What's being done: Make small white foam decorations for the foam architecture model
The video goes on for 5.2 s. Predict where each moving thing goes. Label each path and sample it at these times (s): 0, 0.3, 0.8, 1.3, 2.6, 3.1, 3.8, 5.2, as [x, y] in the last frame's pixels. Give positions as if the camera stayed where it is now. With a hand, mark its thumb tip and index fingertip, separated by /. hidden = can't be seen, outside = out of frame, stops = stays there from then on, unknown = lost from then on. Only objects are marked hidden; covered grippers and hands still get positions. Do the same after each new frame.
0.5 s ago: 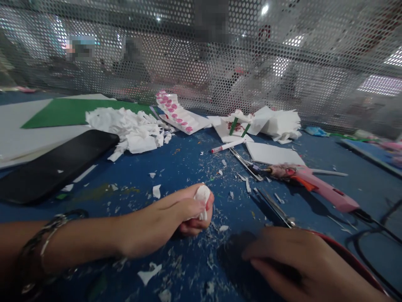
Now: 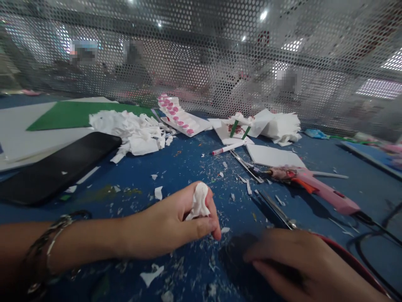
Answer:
small crumpled white foam piece: [200, 200] [199, 200] [200, 199] [201, 199] [202, 200] [203, 213] [206, 207] [204, 206]
left hand: [214, 219]/[214, 228] [216, 218]/[214, 225] [214, 213]/[210, 225] [213, 216]/[213, 223] [210, 223]/[210, 219] [210, 193]/[205, 228] [211, 201]/[205, 223] [210, 195]/[209, 220]
right hand: [258, 256]/[247, 270] [258, 257]/[249, 271] [256, 258]/[246, 272] [257, 258]/[246, 274] [257, 261]/[245, 276] [258, 262]/[246, 276] [255, 262]/[244, 273] [257, 265]/[246, 277]

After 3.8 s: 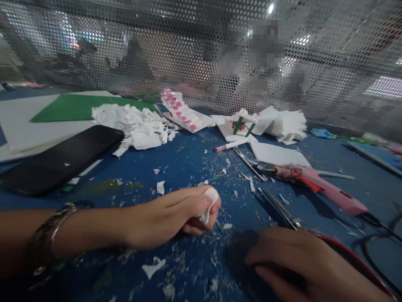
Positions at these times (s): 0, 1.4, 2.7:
small crumpled white foam piece: [209, 203] [208, 201] [224, 235]
left hand: [214, 197]/[208, 219] [213, 191]/[212, 216] [227, 238]/[224, 244]
right hand: [258, 259]/[247, 270] [260, 262]/[248, 274] [253, 271]/[246, 230]

